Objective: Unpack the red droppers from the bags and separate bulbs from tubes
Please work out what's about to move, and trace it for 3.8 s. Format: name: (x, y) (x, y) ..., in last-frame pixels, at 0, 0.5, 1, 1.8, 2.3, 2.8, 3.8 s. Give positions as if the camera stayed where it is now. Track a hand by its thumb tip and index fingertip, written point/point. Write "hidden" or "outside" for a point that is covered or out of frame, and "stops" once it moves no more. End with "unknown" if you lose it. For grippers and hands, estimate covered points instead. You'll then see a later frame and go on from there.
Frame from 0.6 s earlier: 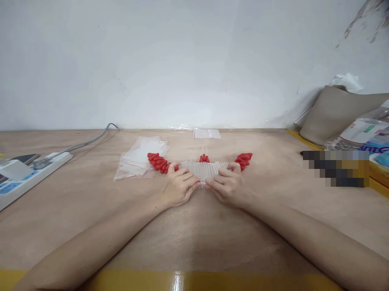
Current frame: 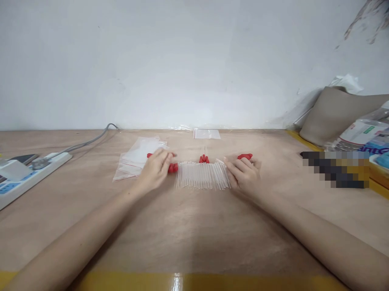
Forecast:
red dropper bulb: (171, 155) (162, 161) (163, 165) hidden hidden hidden hidden
clear dropper tube: (226, 167) (222, 175) (221, 176) hidden hidden hidden hidden
clear dropper with red bulb: (202, 158) (202, 158) (202, 158) (203, 158) (194, 167) (201, 178) (200, 183)
left hand: (171, 157)/(176, 159) (167, 161)/(167, 162) (173, 162)/(173, 162) (206, 152)/(203, 148) (193, 168)/(189, 169) (196, 180)/(199, 175) (197, 183)/(197, 183)
right hand: (231, 170)/(224, 162) (224, 173)/(223, 174) (217, 176)/(219, 174) (228, 169)/(230, 173) (219, 173)/(219, 159) (210, 178)/(209, 180) (207, 187)/(204, 181)

